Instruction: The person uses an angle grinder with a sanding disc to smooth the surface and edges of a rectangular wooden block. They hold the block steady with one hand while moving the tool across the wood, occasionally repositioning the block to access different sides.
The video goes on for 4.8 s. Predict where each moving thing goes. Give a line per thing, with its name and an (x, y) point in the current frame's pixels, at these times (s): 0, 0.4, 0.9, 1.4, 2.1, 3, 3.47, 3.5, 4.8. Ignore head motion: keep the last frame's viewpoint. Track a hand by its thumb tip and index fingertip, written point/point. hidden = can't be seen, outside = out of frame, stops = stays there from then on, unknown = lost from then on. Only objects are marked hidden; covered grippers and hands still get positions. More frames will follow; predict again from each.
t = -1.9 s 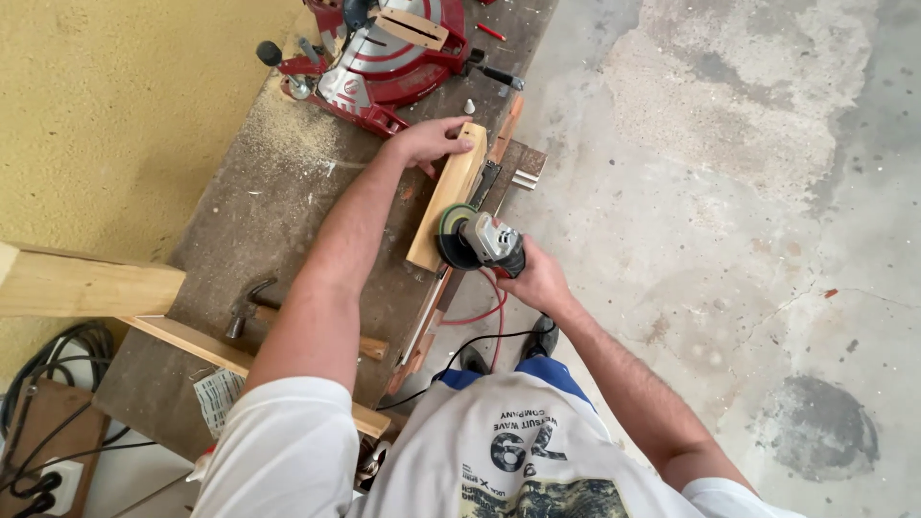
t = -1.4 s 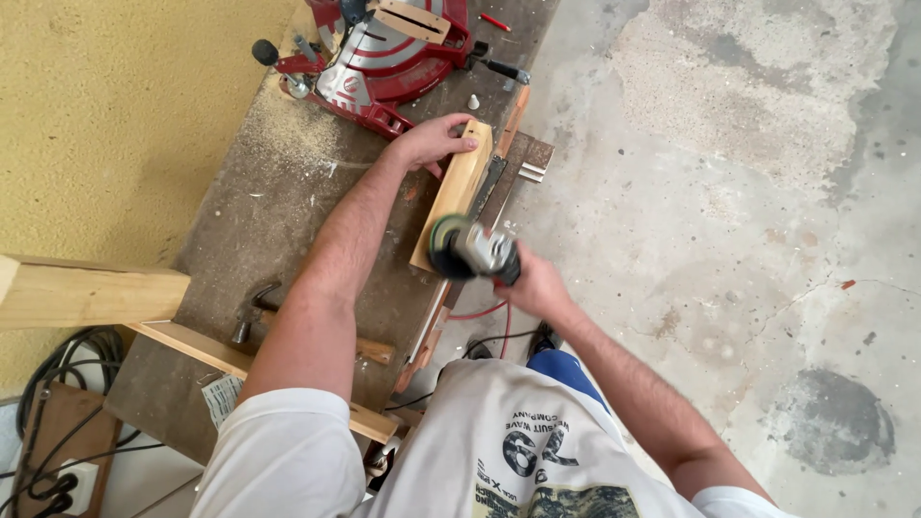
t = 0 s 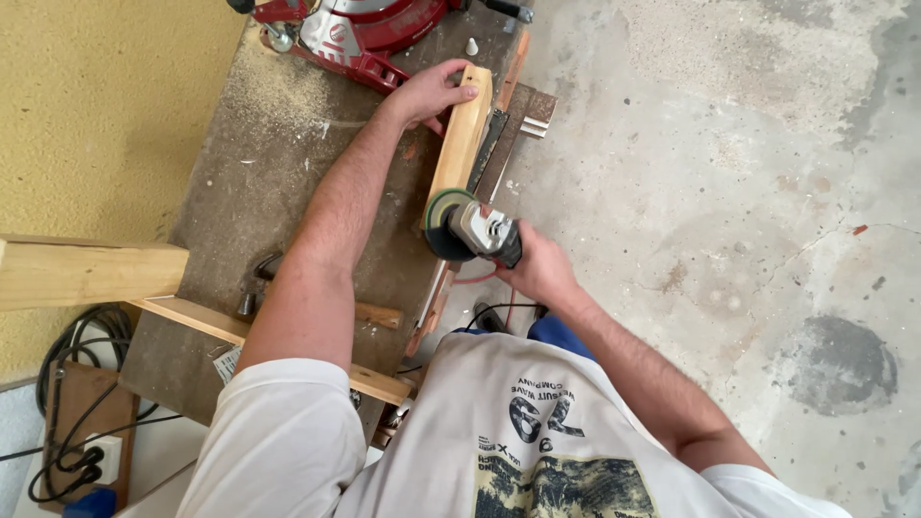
rectangular wooden block: (458, 147) (458, 149) (458, 151) (458, 152) (432, 149) (451, 163) (453, 170) stops
corded angle grinder: (481, 233) (474, 270) (481, 260) (481, 279) (554, 266) (491, 259) (555, 180) (563, 182) (498, 169)
left hand: (475, 93)/(474, 69) (473, 92)/(471, 66) (475, 92)/(471, 66) (477, 93)/(474, 66) (447, 113)/(440, 70) (438, 129)/(441, 110) (437, 142)/(434, 125) (436, 149)/(429, 130) (460, 249)/(403, 226)
right hand: (496, 268)/(511, 229) (491, 303)/(510, 270) (507, 292)/(517, 255) (503, 311)/(510, 275) (548, 303)/(570, 275) (502, 294)/(520, 258) (548, 220)/(574, 190) (554, 223)/(581, 194) (528, 202)/(537, 162)

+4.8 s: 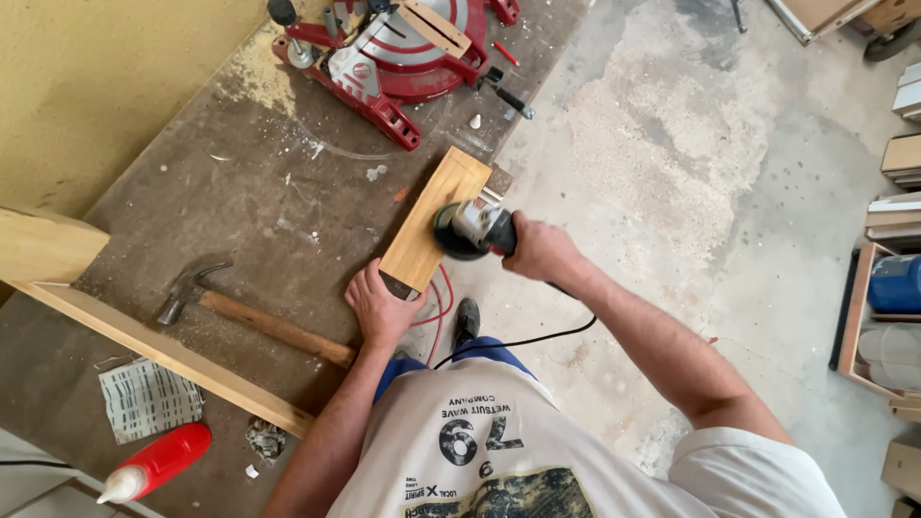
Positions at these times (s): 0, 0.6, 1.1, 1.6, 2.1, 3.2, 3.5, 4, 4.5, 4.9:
corded angle grinder: (482, 229) (500, 206) (475, 228) (477, 181) (456, 198) (468, 203) (486, 186) (488, 231) (491, 224) (549, 235)
right hand: (503, 264)/(516, 232) (518, 246)/(534, 216) (501, 262)/(509, 228) (499, 217)/(511, 185) (483, 234)/(490, 202) (491, 235)/(500, 204) (506, 228)/(519, 198) (507, 268)/(519, 237) (495, 264)/(515, 239) (526, 256)/(547, 249)

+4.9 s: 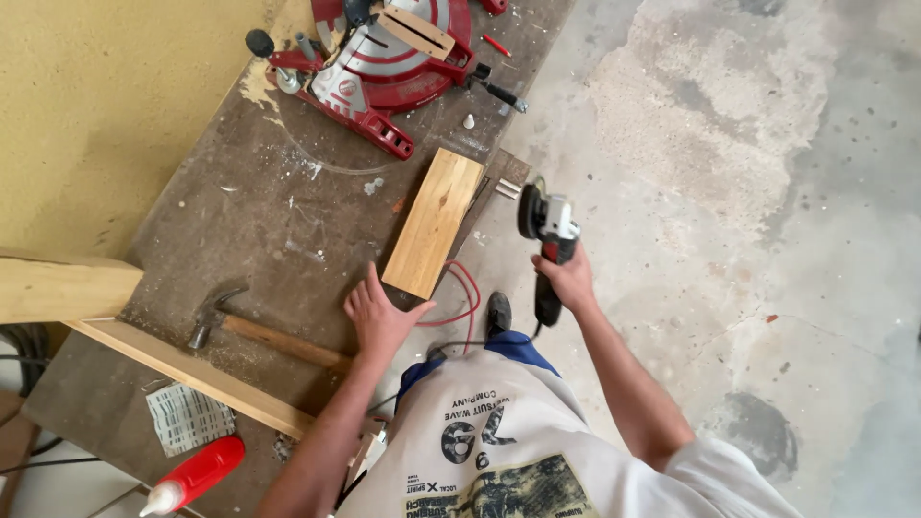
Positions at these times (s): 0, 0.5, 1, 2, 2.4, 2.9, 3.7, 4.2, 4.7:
rectangular wooden block: (433, 223) (433, 229) (450, 207) (429, 214) stops
corded angle grinder: (553, 235) (614, 266) (598, 253) (483, 209) (482, 200) (474, 211) (460, 211) (455, 210) (461, 163)
left hand: (435, 306)/(370, 265) (447, 195)/(476, 201) (436, 263)/(394, 214) (423, 286)/(375, 254) stops
right hand: (529, 258)/(553, 248) (587, 290)/(610, 287) (575, 286)/(604, 273) (504, 248)/(520, 217) (507, 239)/(520, 207) (504, 247)/(510, 215) (488, 249)/(493, 212) (479, 242)/(484, 205) (481, 204)/(492, 168)

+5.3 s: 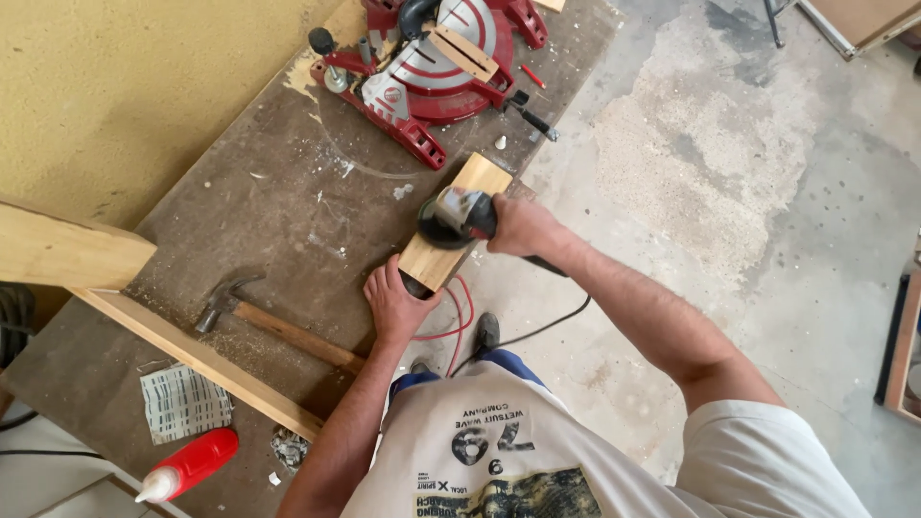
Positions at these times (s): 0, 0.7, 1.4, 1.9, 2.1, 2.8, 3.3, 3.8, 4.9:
corded angle grinder: (466, 216) (469, 222) (507, 247) (480, 235) (472, 221) (466, 234) (478, 245) (500, 250) (557, 202)
right hand: (492, 245)/(500, 210) (493, 259)/(499, 228) (538, 279)/(544, 249) (514, 262)/(513, 228) (503, 251)/(505, 215) (496, 256)/(494, 222) (508, 277)/(509, 232) (525, 287)/(534, 256) (550, 246)/(571, 215)

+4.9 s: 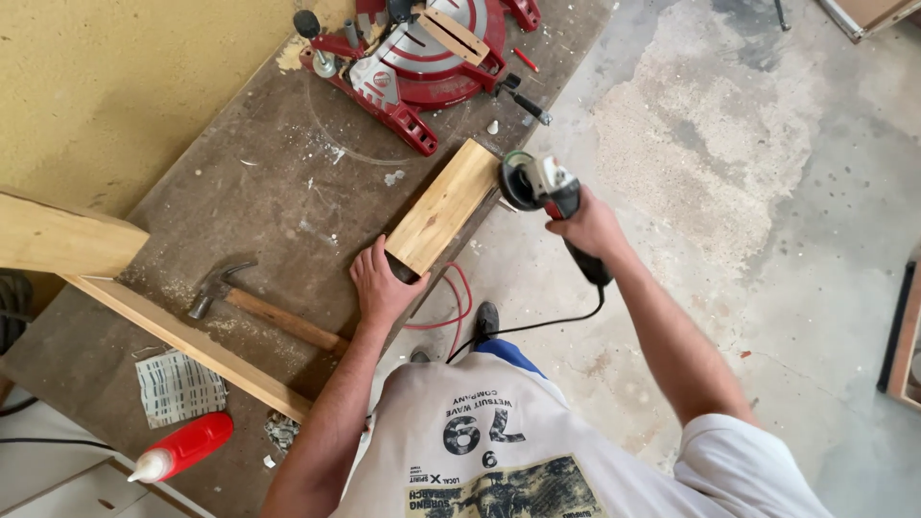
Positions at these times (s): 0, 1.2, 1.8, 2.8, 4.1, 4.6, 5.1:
corded angle grinder: (548, 186) (594, 273) (516, 229) (501, 221) (496, 181) (475, 203) (486, 157)
left hand: (425, 279)/(383, 238) (386, 228)/(392, 215) (435, 279)/(393, 239) stops
right hand: (540, 230)/(562, 199) (572, 307)/(593, 297) (534, 271)/(550, 243) (525, 258)/(534, 227) (518, 221)/(527, 188) (499, 236)/(505, 201) (500, 198)/(516, 166)

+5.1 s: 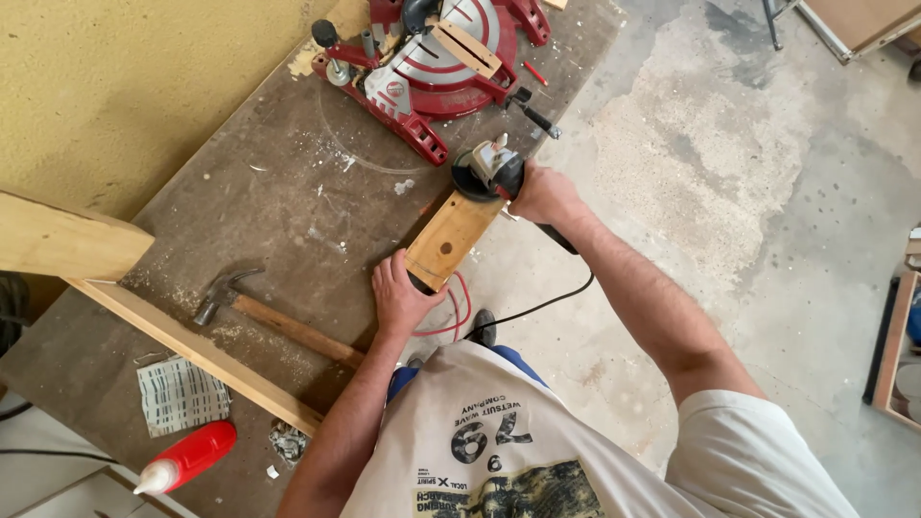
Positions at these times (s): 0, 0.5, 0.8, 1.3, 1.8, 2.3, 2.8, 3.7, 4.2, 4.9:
corded angle grinder: (497, 170) (497, 217) (504, 222) (516, 231) (612, 279) (629, 299) (612, 282) (497, 267) (491, 252) (464, 248)
left hand: (447, 288)/(404, 249) (448, 287)/(403, 251) (447, 288)/(403, 251) (446, 288)/(404, 252) (459, 299)/(430, 262) (467, 201)/(494, 202) (447, 272)/(413, 220) (441, 296)/(402, 256) stops
right hand: (510, 211)/(526, 179) (519, 253)/(529, 220) (526, 259)/(537, 226) (529, 270)/(544, 239) (592, 317)/(612, 303) (608, 332)/(627, 325) (590, 323)/(613, 305) (520, 301)/(534, 271) (520, 284)/(524, 252) (493, 279)/(496, 244)

